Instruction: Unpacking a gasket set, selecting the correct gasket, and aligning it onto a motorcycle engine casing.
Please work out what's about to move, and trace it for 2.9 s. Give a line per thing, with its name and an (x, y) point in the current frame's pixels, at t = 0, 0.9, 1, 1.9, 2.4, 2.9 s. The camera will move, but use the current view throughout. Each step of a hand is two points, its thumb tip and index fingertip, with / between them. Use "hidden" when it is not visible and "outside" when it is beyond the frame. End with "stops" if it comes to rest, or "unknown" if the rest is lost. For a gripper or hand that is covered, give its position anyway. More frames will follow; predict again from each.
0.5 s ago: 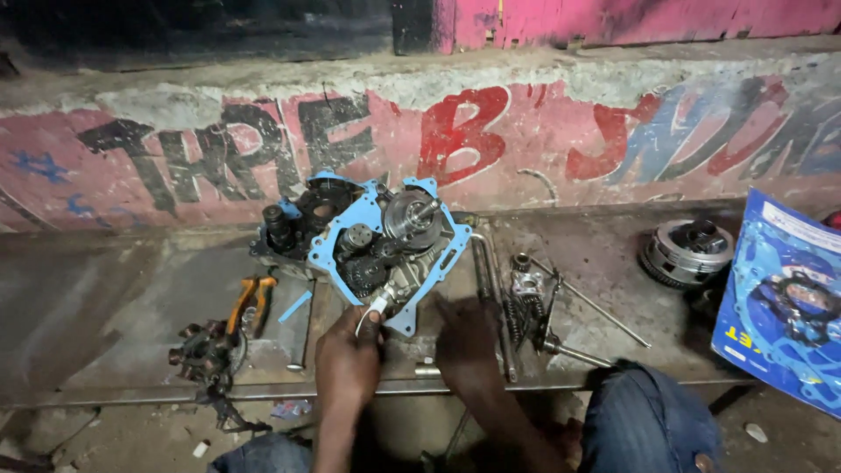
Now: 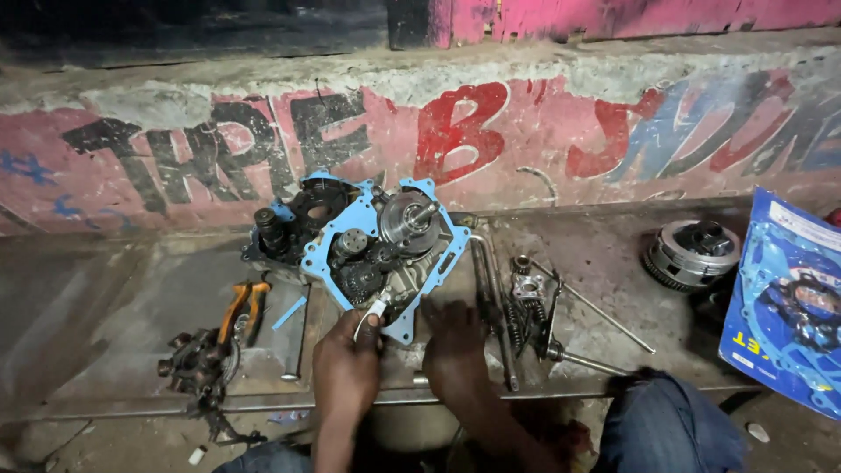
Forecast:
small white sealant tube: (376, 309) (383, 309) (384, 308) (424, 299) (423, 297) (399, 301)
left hand: (372, 317)/(381, 325) (380, 314)/(389, 322) (380, 315)/(388, 323) (415, 304)/(423, 314) (414, 305)/(421, 310) (412, 294)/(401, 305)
right hand: (436, 345)/(422, 300) (444, 342)/(427, 297) (446, 337)/(430, 293) (460, 299)/(442, 285) (457, 300)/(443, 292) (479, 294)/(438, 267)

